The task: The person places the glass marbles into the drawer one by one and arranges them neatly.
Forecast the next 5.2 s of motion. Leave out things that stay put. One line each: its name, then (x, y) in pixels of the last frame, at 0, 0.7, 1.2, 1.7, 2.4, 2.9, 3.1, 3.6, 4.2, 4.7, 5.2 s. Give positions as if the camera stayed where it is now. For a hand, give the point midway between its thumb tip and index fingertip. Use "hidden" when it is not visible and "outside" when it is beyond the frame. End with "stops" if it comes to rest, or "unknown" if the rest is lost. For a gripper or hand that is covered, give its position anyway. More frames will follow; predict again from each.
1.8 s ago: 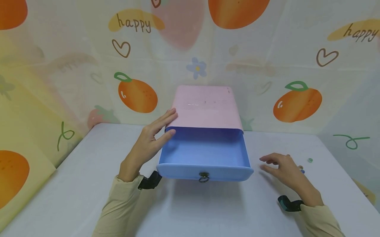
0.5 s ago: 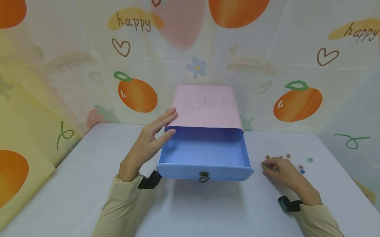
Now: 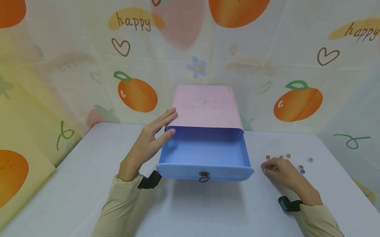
yellow-green glass marble: (264, 169) (262, 167) (263, 165) (261, 163) (260, 161) (261, 158) (263, 157) (267, 155) (266, 154) (266, 151) (262, 144)
right hand: (259, 169) (257, 168) (257, 166) (256, 164) (254, 161) (256, 159) (258, 158) (261, 157) (259, 156) (260, 153) (258, 147)

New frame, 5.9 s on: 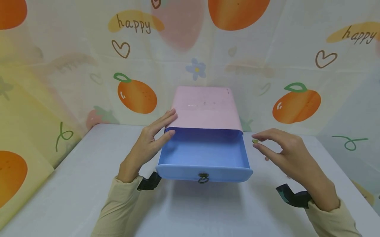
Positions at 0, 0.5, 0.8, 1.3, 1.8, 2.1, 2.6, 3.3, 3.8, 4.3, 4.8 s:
yellow-green glass marble: (255, 142) (249, 139) (242, 138) (233, 139) (227, 139) (221, 143) (219, 145) (219, 149) (215, 158) hidden hidden
right hand: (251, 144) (243, 142) (237, 142) (229, 143) (222, 143) (217, 145) (215, 148) (215, 150) (215, 150) (217, 148) (231, 149)

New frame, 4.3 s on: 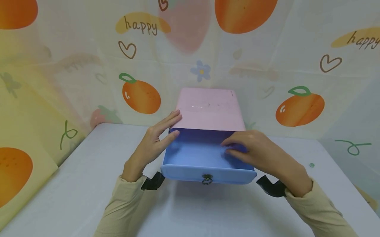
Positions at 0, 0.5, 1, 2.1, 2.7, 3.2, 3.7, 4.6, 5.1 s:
right hand: (221, 150) (235, 151) (248, 152) (257, 154) (257, 153) (259, 153) (260, 155) (262, 159) (263, 161)

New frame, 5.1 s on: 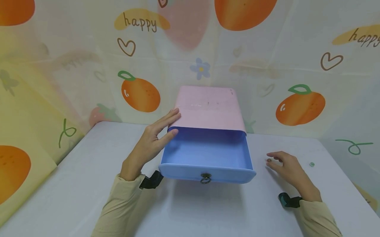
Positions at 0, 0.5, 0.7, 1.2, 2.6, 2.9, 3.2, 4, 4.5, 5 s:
reddish-brown glass marble: (269, 161) (269, 161) (269, 161) (268, 163) (269, 161) (268, 160) (268, 159) (265, 155) (264, 152) (263, 151)
right hand: (263, 160) (263, 162) (263, 163) (263, 166) (263, 162) (262, 161) (262, 160) (260, 156) (259, 154) (258, 153)

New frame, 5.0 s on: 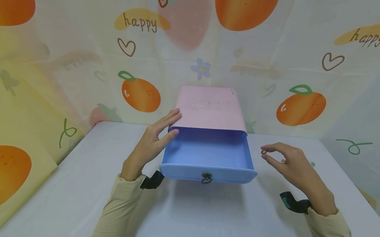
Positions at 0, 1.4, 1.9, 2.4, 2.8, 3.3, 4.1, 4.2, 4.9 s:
reddish-brown glass marble: (264, 152) (263, 153) (258, 150) (250, 145) (240, 145) (230, 145) (225, 146) (225, 146) (221, 149)
right hand: (258, 154) (258, 156) (254, 154) (245, 148) (236, 149) (227, 148) (220, 148) (220, 149) (217, 151)

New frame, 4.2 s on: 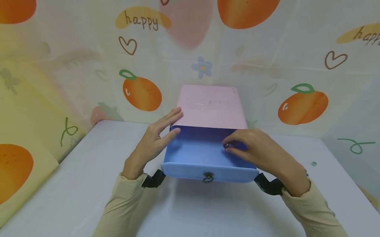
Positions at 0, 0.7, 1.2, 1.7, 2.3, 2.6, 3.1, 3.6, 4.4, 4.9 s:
right hand: (222, 148) (219, 150) (219, 149) (227, 149) (244, 147) (252, 148) (261, 154) (266, 161) (274, 166) (275, 166)

